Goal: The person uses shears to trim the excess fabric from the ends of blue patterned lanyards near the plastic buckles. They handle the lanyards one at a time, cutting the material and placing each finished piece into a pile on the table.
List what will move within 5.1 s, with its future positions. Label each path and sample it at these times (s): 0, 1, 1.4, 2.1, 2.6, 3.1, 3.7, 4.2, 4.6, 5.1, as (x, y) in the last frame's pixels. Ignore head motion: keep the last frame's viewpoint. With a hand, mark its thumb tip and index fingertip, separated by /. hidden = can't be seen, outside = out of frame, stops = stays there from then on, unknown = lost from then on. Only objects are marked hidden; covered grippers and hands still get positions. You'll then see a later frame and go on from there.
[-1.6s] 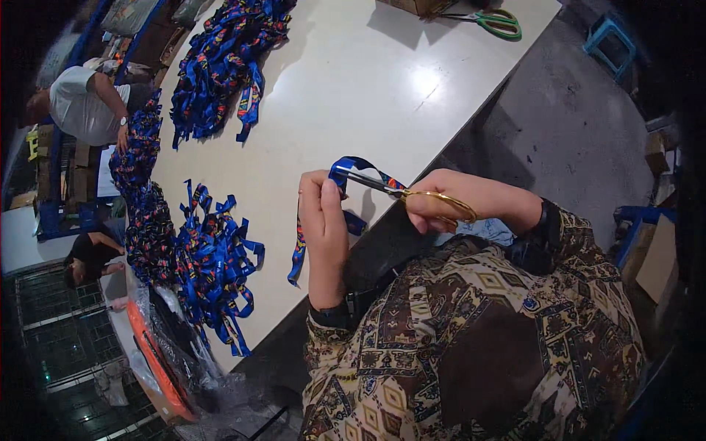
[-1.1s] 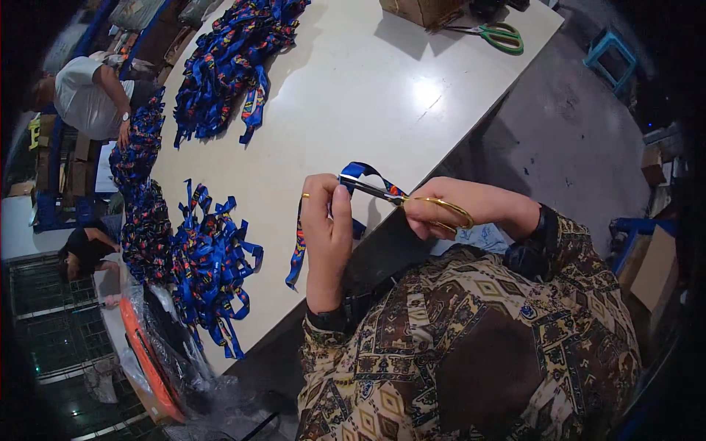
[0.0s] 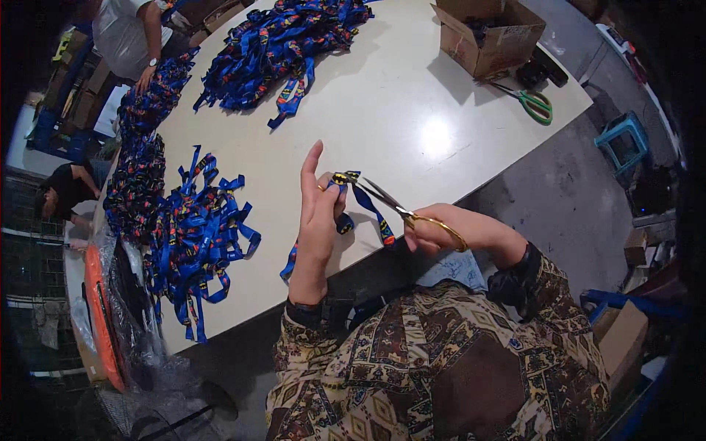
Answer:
gold-handled shears: (410, 216) (409, 223) (394, 194) (376, 178) (419, 209) (395, 155) (388, 171) (389, 150) (381, 169) (422, 138)
blue patterned lanyard: (340, 196) (351, 201) (341, 179) (330, 182) (328, 191) (373, 191) (363, 206) (361, 186) (363, 193) (329, 191)
black plastic buckle: (353, 175) (364, 183) (353, 155) hidden hidden hidden hidden hidden hidden hidden
left hand: (334, 186)/(321, 146) (347, 196)/(325, 148) (340, 180)/(348, 174) (324, 168)/(335, 179) (309, 170)/(325, 181) (359, 184)/(372, 193) (352, 200)/(360, 216) (330, 184)/(351, 202) (355, 193)/(354, 185) (306, 184)/(315, 176)
right hand: (406, 226)/(416, 247) (404, 235)/(418, 257) (388, 207)/(406, 227) (370, 185)/(383, 209) (417, 222)/(411, 242) (387, 183)/(394, 192) (383, 211)/(395, 212) (373, 187)/(382, 188) (366, 208)/(373, 199) (399, 165)/(403, 163)

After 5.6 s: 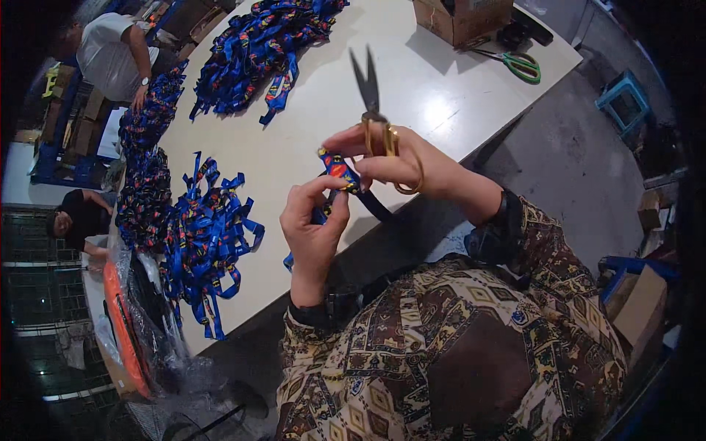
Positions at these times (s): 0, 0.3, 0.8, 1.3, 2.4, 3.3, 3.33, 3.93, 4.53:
gold-handled shears: (376, 119) (389, 100) (436, 77) (363, 140) (392, 181) (400, 184) (400, 181) (403, 183) (385, 170)
blue patterned lanyard: (340, 179) (333, 165) (227, 218) (249, 216) (287, 218) (297, 220) (299, 218) (319, 234) (310, 220)
black plastic buckle: hidden hidden hidden hidden (337, 163) (349, 163) (350, 159) (355, 176) (337, 162)
left hand: (335, 193)/(332, 183) (339, 190)/(335, 182) (127, 217)/(136, 221) (239, 179)/(231, 157) (324, 176)/(339, 186) (336, 179)/(349, 188) (337, 176)/(349, 186) (358, 185)/(366, 194) (333, 174)/(345, 185)
right hand: (359, 164)/(331, 143) (371, 154)/(332, 128) (413, 110)/(382, 75) (351, 167)/(337, 165) (398, 213)/(420, 184) (404, 209)/(426, 186) (404, 205)/(425, 183) (406, 195)/(421, 179) (393, 183)/(404, 168)

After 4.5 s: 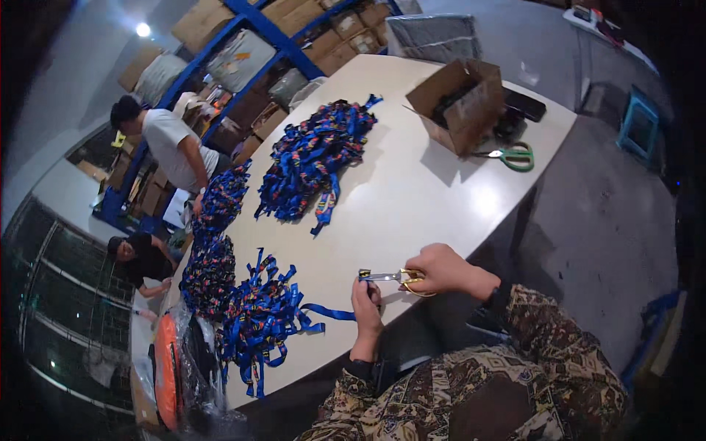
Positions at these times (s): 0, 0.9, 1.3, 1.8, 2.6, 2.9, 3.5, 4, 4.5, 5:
gold-handled shears: (402, 277) (412, 298) stops
black plastic buckle: (364, 271) (368, 287) (368, 288) (368, 288) (371, 289) stops
left hand: (361, 281)/(371, 290) (361, 299)/(372, 307) (361, 297)/(371, 307) (362, 296)/(369, 308) (365, 299)/(371, 309) (366, 299)/(373, 309) (368, 301)/(374, 311) stops
right hand: (407, 287)/(417, 274) (416, 315)/(432, 294) (416, 313)/(430, 294) (413, 319)/(433, 306) (418, 321)/(435, 296) (418, 316)/(435, 293) (418, 310)/(433, 289) (416, 318)/(432, 295) stops

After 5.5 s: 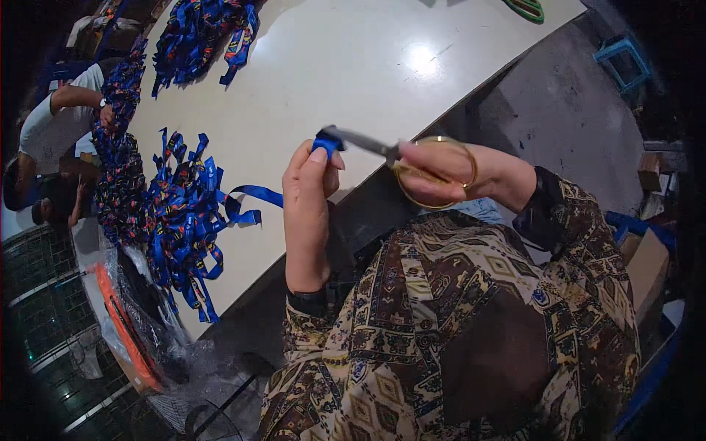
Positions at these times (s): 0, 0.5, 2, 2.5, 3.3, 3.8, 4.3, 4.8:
gold-handled shears: (395, 155) (354, 115) (365, 53) outside (345, 112) (361, 102) (351, 115) (363, 111)
blue patterned lanyard: (274, 197) (283, 204) (269, 195) (255, 194) (271, 190) (273, 191) (271, 190) (267, 190)
black plastic buckle: (330, 132) (350, 136) (345, 103) hidden hidden hidden hidden hidden
left hand: (320, 150)/(334, 167) (347, 146)/(361, 161) (319, 137)/(324, 132) (308, 133)/(314, 126) (334, 147)/(342, 152) (340, 147)/(341, 157) (328, 144)/(330, 159) (327, 143)/(329, 157)
right hand: (399, 143)/(436, 189) (365, 139)/(372, 119) (358, 80)/(364, 82) (365, 1)/(360, 15) (353, 144)/(359, 140) (365, 140)/(371, 136) (359, 149)/(367, 140) (375, 155)/(384, 149)

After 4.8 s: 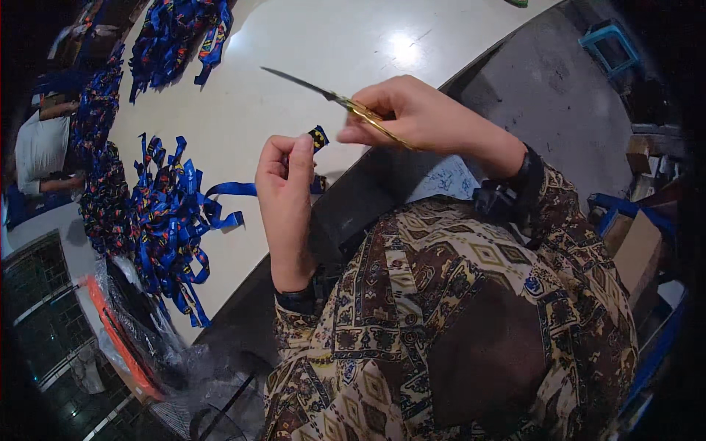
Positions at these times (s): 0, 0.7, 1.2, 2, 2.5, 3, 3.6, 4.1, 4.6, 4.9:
gold-handled shears: (343, 101) (352, 101) (344, 93) (345, 105) (334, 96) (350, 104) (381, 115) (359, 77) (346, 95) (338, 99)
blue patterned lanyard: (247, 189) (254, 184) (257, 187) (243, 190) (253, 188) (253, 187) (256, 185) (256, 187) (261, 186) (262, 188)
left hand: (306, 136)/(309, 151) (311, 137)/(316, 149) (319, 137)/(322, 150) (300, 136)/(305, 151) (317, 133)/(319, 147) (314, 133)/(317, 146) (317, 134)/(319, 146) (319, 138)/(321, 152) (326, 139)/(328, 150) (331, 137)/(332, 149)
right hand: (357, 146)/(366, 140) (355, 140)/(361, 136) (354, 130)/(358, 121) (352, 148)/(359, 144) (343, 135)/(354, 122) (364, 144)/(377, 138) (390, 160)/(392, 154) (366, 118)/(374, 118) (357, 121)/(368, 115) (357, 124)/(361, 117)

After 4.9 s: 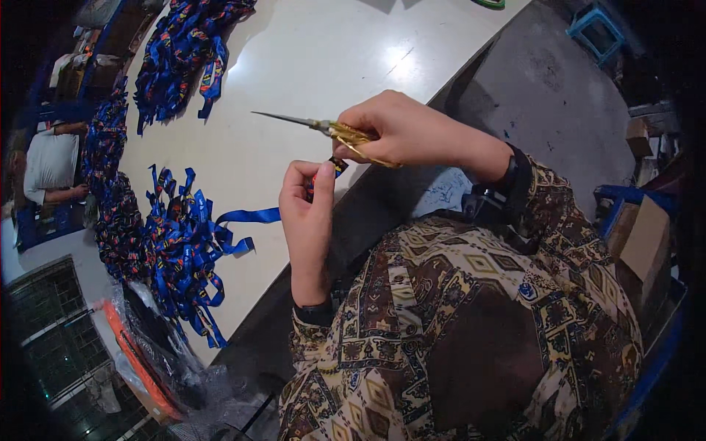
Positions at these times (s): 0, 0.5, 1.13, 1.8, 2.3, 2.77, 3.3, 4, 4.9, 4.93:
gold-handled shears: (330, 128) (359, 117) (350, 128) (331, 134) (341, 97) (327, 123) (341, 111) (330, 127) (335, 128) (332, 133)
left hand: (327, 165)/(329, 175) (323, 164)/(325, 174) (324, 156)/(324, 165) (327, 167)/(327, 174) (313, 158)/(320, 171) (302, 164)/(315, 172) (317, 164)/(331, 173) (313, 165)/(320, 173) stops
right hand: (349, 151)/(354, 143) (368, 157)/(373, 156) (350, 151)/(357, 147) (330, 164)/(342, 164) (340, 114)/(341, 115) (332, 157)/(342, 142) (327, 147)/(337, 144) (342, 153)/(342, 143) (343, 148)/(347, 147) (342, 154)/(346, 153)

